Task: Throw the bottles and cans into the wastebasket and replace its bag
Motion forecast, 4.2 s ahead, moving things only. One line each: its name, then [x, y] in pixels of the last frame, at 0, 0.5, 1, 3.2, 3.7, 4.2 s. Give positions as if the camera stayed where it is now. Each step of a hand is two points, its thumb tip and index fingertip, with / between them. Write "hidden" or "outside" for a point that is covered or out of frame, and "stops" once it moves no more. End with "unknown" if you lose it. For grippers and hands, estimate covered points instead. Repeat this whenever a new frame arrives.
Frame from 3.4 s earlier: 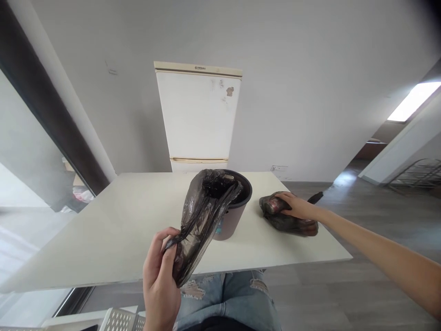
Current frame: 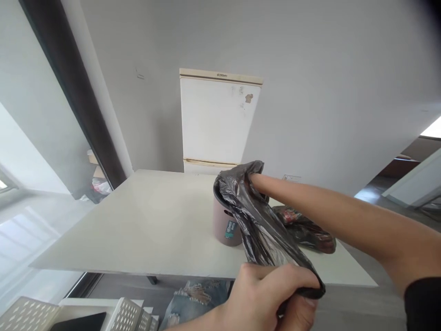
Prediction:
empty black bin liner: [256, 213] [229, 209] [217, 199] [240, 212] [240, 214] [236, 214]
left hand: [309, 297]/[327, 292] [204, 231]/[212, 236] [178, 210]/[168, 198] [209, 207]/[209, 196] [209, 204]/[213, 201] [198, 199]/[199, 204]

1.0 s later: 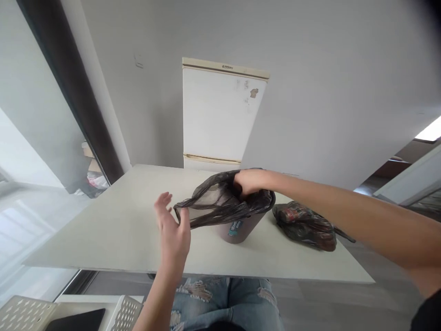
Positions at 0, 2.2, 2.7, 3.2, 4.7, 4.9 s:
empty black bin liner: [224, 198] [246, 210] [244, 212] [240, 212] [239, 204] [242, 204]
left hand: [182, 208]/[172, 196] [213, 205]/[212, 194] [213, 201]/[216, 199] [201, 196]/[202, 202] [191, 189]/[193, 181] [212, 175]/[217, 168]

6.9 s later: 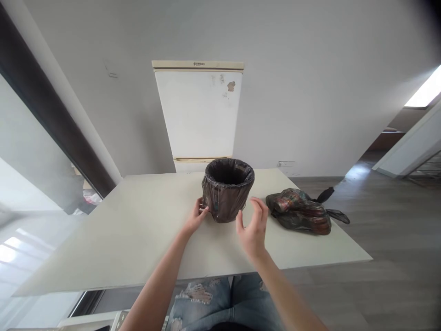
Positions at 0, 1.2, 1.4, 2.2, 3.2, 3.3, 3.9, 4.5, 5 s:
small mauve wastebasket: [227, 190] [271, 171] [274, 171] stops
empty black bin liner: [227, 188] [269, 170] [272, 170] [277, 170] stops
black bag of bottles and cans: [300, 212] [300, 212] [300, 212] [300, 212] [300, 212] [300, 212] [300, 212] [280, 213] [230, 218]
left hand: [209, 206]/[206, 201] [209, 208]/[199, 214] stops
right hand: [242, 211]/[250, 196] [273, 168]/[273, 161] [275, 168]/[274, 160] [218, 214]/[214, 218] [222, 212]/[221, 215] [222, 213]/[221, 216] [230, 228]/[223, 227] [275, 215]/[271, 215] [225, 236]/[217, 226]

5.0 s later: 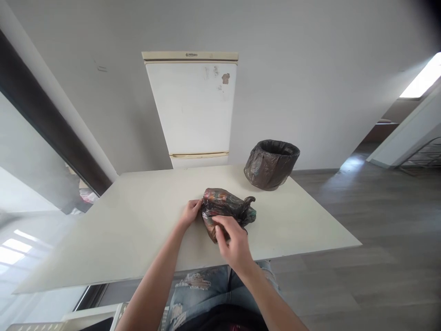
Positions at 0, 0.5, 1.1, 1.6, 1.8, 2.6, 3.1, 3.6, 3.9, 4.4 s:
black bag of bottles and cans: [225, 211] [222, 206] [199, 190] [198, 192] [199, 190] [203, 191] stops
left hand: [203, 199]/[197, 210] [204, 204]/[203, 198] [199, 200]/[205, 193] [201, 199]/[203, 201] [191, 196]/[194, 196] [194, 196]/[195, 198] [170, 196]/[174, 194] [184, 196]/[189, 195] [197, 198]/[197, 200] [179, 197]/[179, 195]
right hand: [221, 228]/[213, 219] [239, 214]/[233, 206] [218, 197]/[216, 193] [215, 196]/[214, 197] [224, 188]/[224, 190] [221, 194]/[218, 192] [235, 184]/[233, 185] [234, 184]/[233, 181] [228, 195]/[225, 189] [218, 198]/[212, 190]

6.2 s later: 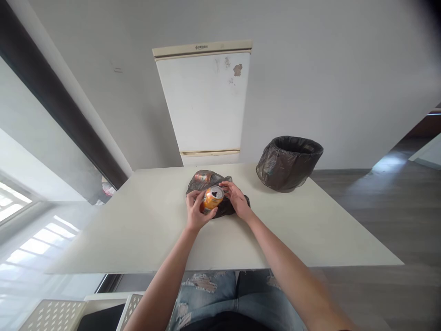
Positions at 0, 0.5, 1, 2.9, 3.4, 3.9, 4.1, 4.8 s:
black bag of bottles and cans: [216, 191] [214, 195] [213, 194] [210, 195] [216, 201] [216, 201] stops
orange drink can: [212, 199] [161, 193] [162, 197] stops
clear plastic bottle with teal cap: hidden hidden hidden [225, 214] [124, 203] [141, 193] stops
left hand: [215, 206]/[205, 192] [169, 196]/[157, 193] [171, 200]/[158, 197] [220, 233]/[215, 217] [147, 207]/[133, 207] [157, 203]/[143, 202] [150, 207]/[131, 203] [209, 217]/[211, 211]
right hand: [230, 190]/[222, 186] [222, 200]/[219, 202] [228, 198]/[225, 192] [244, 182]/[237, 182] [243, 183]/[236, 185] unknown

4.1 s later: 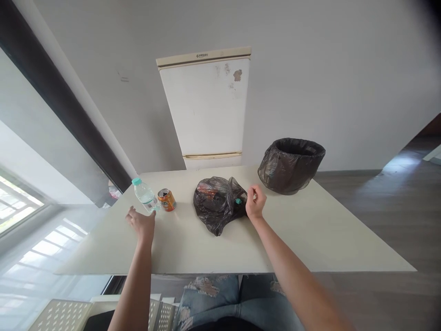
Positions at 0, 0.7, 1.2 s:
left hand: [154, 210]/[135, 205] [211, 219]/[213, 214] [209, 214]/[210, 207]
right hand: [247, 189]/[246, 196] [225, 205]/[221, 206] [232, 198]/[234, 197]

